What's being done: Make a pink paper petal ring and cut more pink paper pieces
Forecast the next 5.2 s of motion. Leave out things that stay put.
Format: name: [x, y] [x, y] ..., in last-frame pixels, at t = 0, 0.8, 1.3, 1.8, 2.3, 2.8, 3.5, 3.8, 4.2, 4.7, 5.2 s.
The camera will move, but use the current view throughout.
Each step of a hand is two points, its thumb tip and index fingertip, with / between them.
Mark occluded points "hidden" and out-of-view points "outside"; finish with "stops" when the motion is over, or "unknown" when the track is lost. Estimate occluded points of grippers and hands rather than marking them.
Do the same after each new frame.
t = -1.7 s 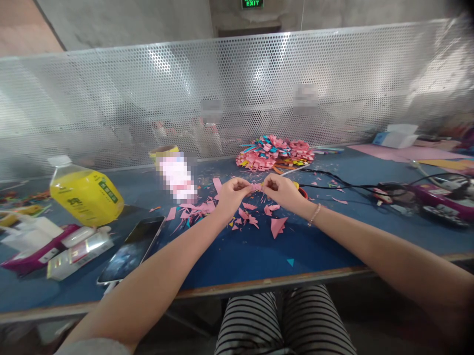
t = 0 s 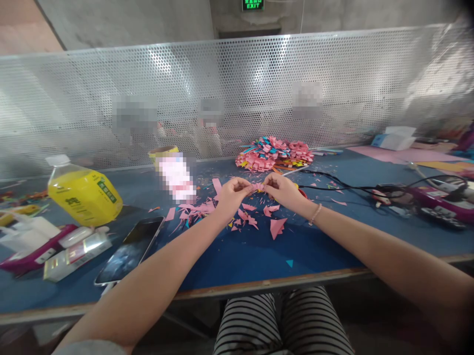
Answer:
pink paper petal strip: [257, 186] [256, 186] [258, 188] [258, 185] [258, 184] [258, 185] [258, 185] [258, 183] [255, 179] [254, 178] [251, 176]
left hand: [254, 186]/[250, 187] [257, 187]/[252, 188] [259, 188]/[254, 189] [255, 186]/[251, 186] [258, 186]/[251, 187] [255, 185]/[250, 186] [256, 185]/[252, 186] [254, 184]/[250, 185] [251, 182]/[247, 183] [250, 181]/[245, 183] [246, 180]/[241, 183]
right hand: [264, 189]/[266, 188] [260, 188]/[263, 189] [261, 187]/[266, 189] [263, 184]/[267, 186] [266, 186]/[273, 191] [266, 186]/[273, 191] [265, 186]/[273, 191] [265, 183]/[273, 190] [264, 183]/[267, 186] [263, 190]/[266, 192] [259, 207]/[262, 211]

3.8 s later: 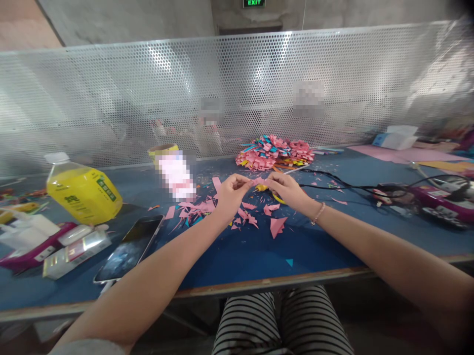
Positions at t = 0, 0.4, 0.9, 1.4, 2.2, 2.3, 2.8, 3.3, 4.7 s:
right hand: [265, 182]/[273, 189] [264, 182]/[267, 185] [263, 189]/[266, 191] [259, 206]/[262, 210] [265, 182]/[268, 186] [265, 182]/[269, 187] [265, 183]/[271, 188] [265, 183]/[271, 188] [261, 189]/[266, 193]

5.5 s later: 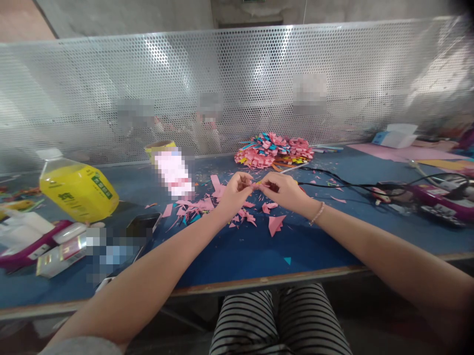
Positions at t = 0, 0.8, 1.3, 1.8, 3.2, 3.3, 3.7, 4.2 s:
pink paper petal strip: [255, 185] [246, 179] [242, 177] [242, 176] [259, 185] [258, 185] [258, 186] [243, 177]
yellow hot glue gun: hidden [275, 181] [276, 181] hidden [280, 155] [280, 155] [278, 156] [281, 153]
left hand: [254, 188]/[251, 181] [240, 183]/[237, 178] [238, 181]/[232, 178] [241, 179]/[234, 177] [259, 188]/[252, 183] [259, 188]/[252, 183] [258, 189]/[251, 182] [241, 180]/[233, 178]
right hand: [262, 188]/[264, 191] [277, 183]/[277, 176] [278, 184]/[280, 184] unknown

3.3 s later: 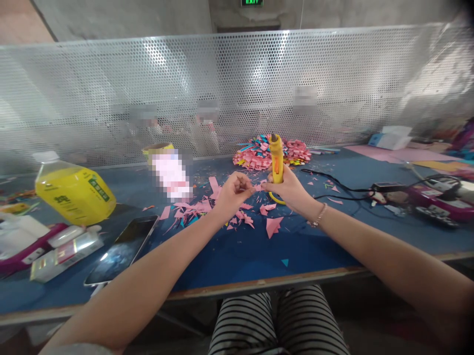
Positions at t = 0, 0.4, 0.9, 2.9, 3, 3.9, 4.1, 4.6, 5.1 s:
pink paper petal strip: [256, 187] [256, 188] [241, 180] [241, 179] [241, 179] [243, 179] stops
yellow hot glue gun: [277, 158] [275, 159] [278, 155] [274, 163] [274, 163] [275, 180] stops
left hand: [257, 190]/[250, 185] [256, 191]/[249, 185] [239, 183]/[231, 180] [239, 182]/[231, 179] unknown
right hand: [261, 186]/[271, 172] [261, 186]/[272, 174] [272, 176]/[278, 166] [277, 177]/[282, 169] [277, 177]/[283, 169] [274, 187]/[279, 178] [270, 193]/[267, 191] [269, 209]/[270, 208] [271, 206]/[265, 209]

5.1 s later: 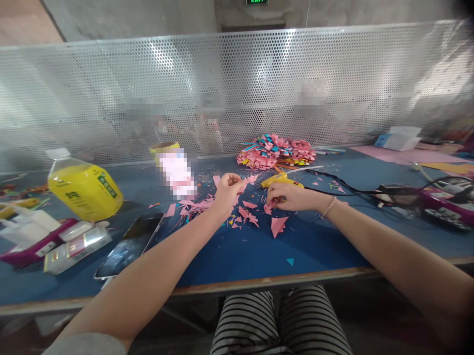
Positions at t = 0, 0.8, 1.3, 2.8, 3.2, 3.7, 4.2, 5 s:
pink paper petal strip: [250, 179] [252, 180] [252, 180] [258, 182] [258, 182] stops
small pink paper petal: [271, 204] [267, 189] [268, 184] [265, 181] stops
left hand: [248, 181]/[240, 180] [250, 182]/[242, 181] [250, 182]/[242, 180] [255, 185]/[247, 182] stops
right hand: [276, 205]/[270, 208] [269, 195]/[270, 186] [269, 186]/[272, 184] [265, 183]/[272, 180] [266, 183]/[272, 178] [269, 181]/[278, 176] stops

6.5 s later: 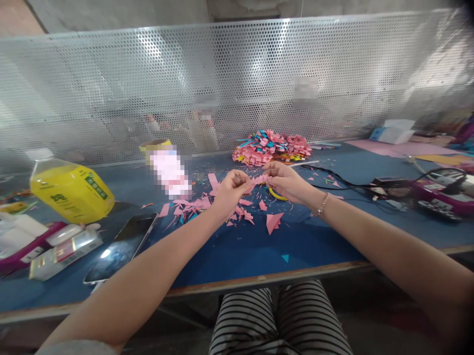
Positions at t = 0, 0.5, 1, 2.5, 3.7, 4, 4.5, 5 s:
pink paper petal strip: [258, 179] [259, 179] [257, 177] [249, 178] [252, 176] stops
left hand: [255, 183]/[247, 180] [255, 183]/[247, 181] [251, 179]/[242, 178] [249, 178]/[240, 178] [249, 178]/[240, 177] [247, 177]/[238, 176] [241, 178]/[236, 176] [243, 176]/[240, 177]
right hand: [265, 182]/[266, 170] [265, 183]/[265, 170] [268, 180]/[266, 165] [256, 177]/[261, 176] [257, 179]/[262, 177] [259, 177]/[261, 173] stops

